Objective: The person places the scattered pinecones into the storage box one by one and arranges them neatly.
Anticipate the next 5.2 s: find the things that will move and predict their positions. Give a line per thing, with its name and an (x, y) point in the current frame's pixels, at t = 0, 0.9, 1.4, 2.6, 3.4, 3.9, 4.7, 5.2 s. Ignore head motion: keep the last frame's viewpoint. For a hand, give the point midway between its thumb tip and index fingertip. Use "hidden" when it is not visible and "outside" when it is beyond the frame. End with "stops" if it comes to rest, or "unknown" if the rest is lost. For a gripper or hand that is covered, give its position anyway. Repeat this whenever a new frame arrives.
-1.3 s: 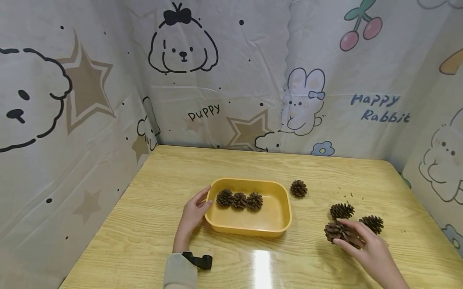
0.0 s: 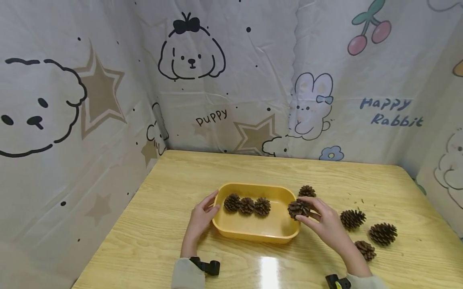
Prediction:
brown pinecone: (299, 210) (281, 203) (278, 205) stops
right hand: (294, 205) (274, 199) (274, 201) (274, 201) (304, 204) (328, 218) (357, 237) (356, 243)

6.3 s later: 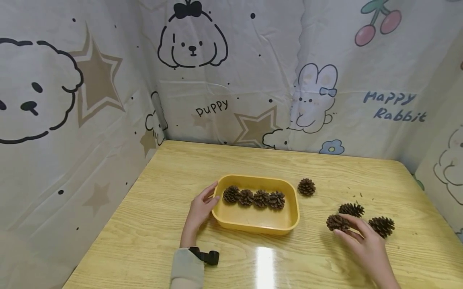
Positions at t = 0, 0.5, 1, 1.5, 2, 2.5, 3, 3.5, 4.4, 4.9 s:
small brown pinecone: (338, 224) (314, 213) (287, 209) (267, 206) (246, 206) (235, 210) (230, 212) stops
right hand: (332, 219) (310, 211) (285, 208) (264, 205) (243, 206) (231, 208) (226, 210) (226, 209) (236, 209) (261, 203)

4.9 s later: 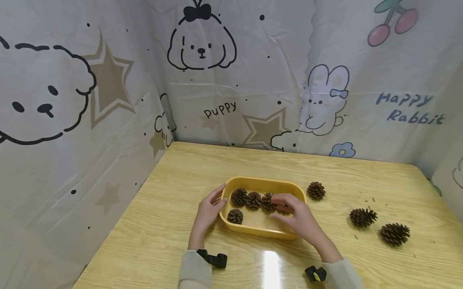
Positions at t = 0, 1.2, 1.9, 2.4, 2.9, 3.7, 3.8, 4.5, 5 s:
dark pinecone: (362, 218) (362, 218) (363, 218) (365, 218) (365, 218) (342, 208) (338, 208) (319, 203) (305, 203)
right hand: (270, 206) (346, 197) (361, 201) (358, 207) (358, 207) (336, 199) (332, 199) (313, 198) (297, 198)

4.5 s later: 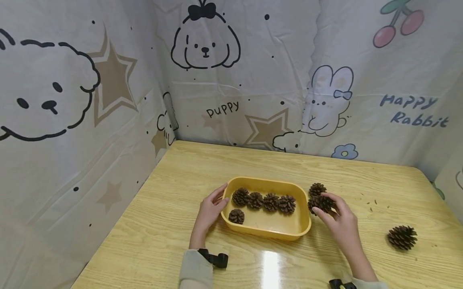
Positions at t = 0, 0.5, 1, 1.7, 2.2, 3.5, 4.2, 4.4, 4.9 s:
dark pinecone: (321, 205) (307, 204) (287, 206) (262, 214) (256, 215) stops
right hand: (315, 199) (299, 199) (280, 203) (254, 212) (248, 214) (255, 210) (288, 204) (304, 203) (350, 205)

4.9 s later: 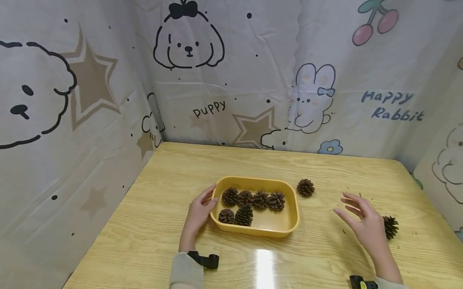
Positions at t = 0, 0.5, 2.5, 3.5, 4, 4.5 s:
large dark pinecone: (388, 227) (388, 227) (378, 220) (341, 209) (318, 204) (295, 203)
right hand: (335, 200) (362, 202) (375, 210) (337, 201) (315, 198) (291, 198)

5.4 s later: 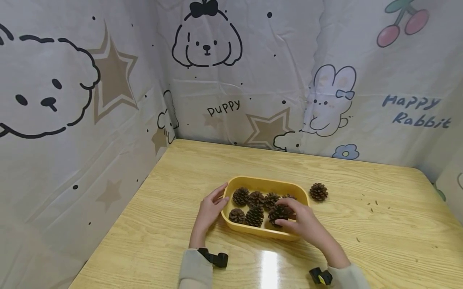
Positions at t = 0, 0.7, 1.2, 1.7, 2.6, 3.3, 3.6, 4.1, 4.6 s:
large dark pinecone: (279, 214) (274, 219) stops
right hand: (274, 210) (267, 215) (268, 215) (275, 211) (309, 184) (319, 182) (317, 184) stops

